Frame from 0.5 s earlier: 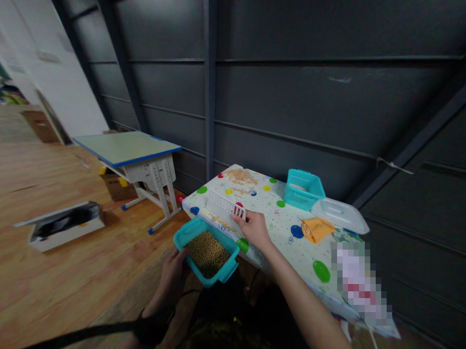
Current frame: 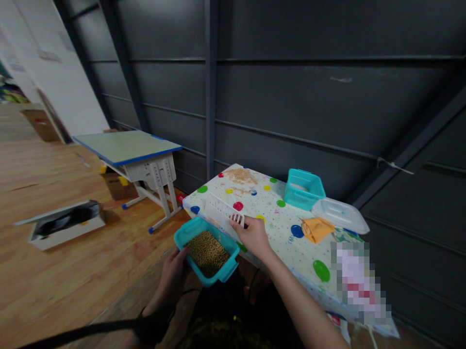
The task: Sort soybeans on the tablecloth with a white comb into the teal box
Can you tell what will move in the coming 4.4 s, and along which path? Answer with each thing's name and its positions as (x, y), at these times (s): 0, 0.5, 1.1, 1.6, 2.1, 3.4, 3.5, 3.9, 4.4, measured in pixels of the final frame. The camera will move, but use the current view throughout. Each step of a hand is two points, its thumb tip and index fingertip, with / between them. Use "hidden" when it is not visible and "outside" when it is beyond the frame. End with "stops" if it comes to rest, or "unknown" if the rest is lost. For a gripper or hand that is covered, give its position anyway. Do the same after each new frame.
white slotted comb: (224, 216) (240, 193) (247, 181) (243, 182) (243, 184) (240, 186) (239, 187) stops
teal box of soybeans: (207, 251) (206, 252) (207, 260) (207, 260) (208, 260) stops
left hand: (194, 249)/(191, 246) (192, 251)/(192, 246) (191, 258)/(191, 252) (191, 258)/(191, 253) (192, 258)/(193, 254) stops
right hand: (232, 220)/(239, 233) (249, 200)/(253, 210) (254, 186)/(256, 190) (250, 185)/(254, 190) (249, 186)/(253, 192) (246, 188)/(251, 193) (245, 188)/(248, 191) stops

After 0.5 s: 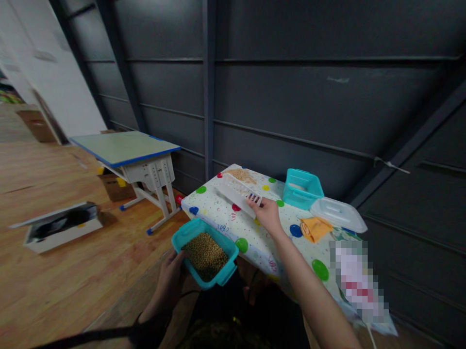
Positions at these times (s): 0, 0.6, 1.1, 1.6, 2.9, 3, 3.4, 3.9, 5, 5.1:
white slotted comb: (239, 193) (246, 181) (242, 183) (241, 184) (238, 186) (238, 188) (237, 188) (236, 191) stops
teal box of soybeans: (205, 253) (206, 261) (207, 261) (207, 261) (208, 262) (208, 262) (208, 261) (210, 263) stops
left hand: (191, 252)/(190, 248) (190, 259)/(190, 253) (189, 259)/(190, 255) (191, 259)/(192, 255) (194, 258)/(194, 249) (193, 258)/(194, 249) (194, 260)/(194, 250) stops
right hand: (248, 200)/(252, 211) (253, 186)/(255, 190) (248, 185)/(253, 191) (248, 187)/(252, 192) (245, 188)/(250, 193) (244, 188)/(247, 192) (243, 190)/(247, 193) (242, 192)/(245, 194) (243, 197)/(244, 197) (243, 196)/(245, 196)

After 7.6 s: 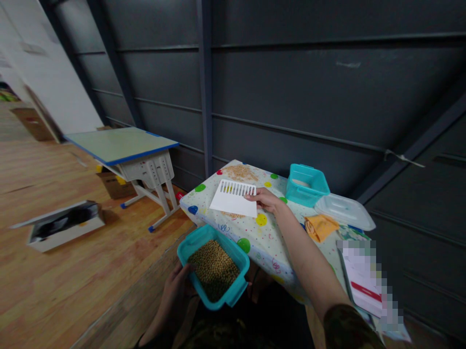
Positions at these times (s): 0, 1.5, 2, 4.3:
white slotted comb: (234, 198) (234, 198) (280, 205) (255, 244)
teal box of soybeans: (213, 267) (218, 269) (218, 268) (225, 270)
left hand: (197, 264)/(195, 257) (202, 266)/(201, 256) (204, 267)/(201, 259) (214, 272)/(208, 257)
right hand: (244, 200)/(245, 198) (244, 198)/(245, 197) (291, 209)/(293, 220) (275, 258)/(265, 251)

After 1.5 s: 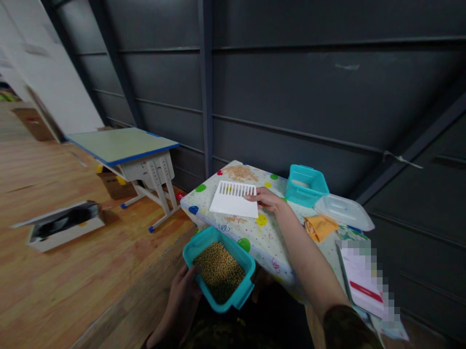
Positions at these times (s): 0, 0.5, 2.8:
white slotted comb: (234, 199) (280, 206) (255, 244)
left hand: (202, 266)/(202, 256) (204, 267)/(201, 259) (214, 272)/(208, 257)
right hand: (245, 199)/(245, 198) (291, 210)/(293, 221) (275, 258)/(265, 251)

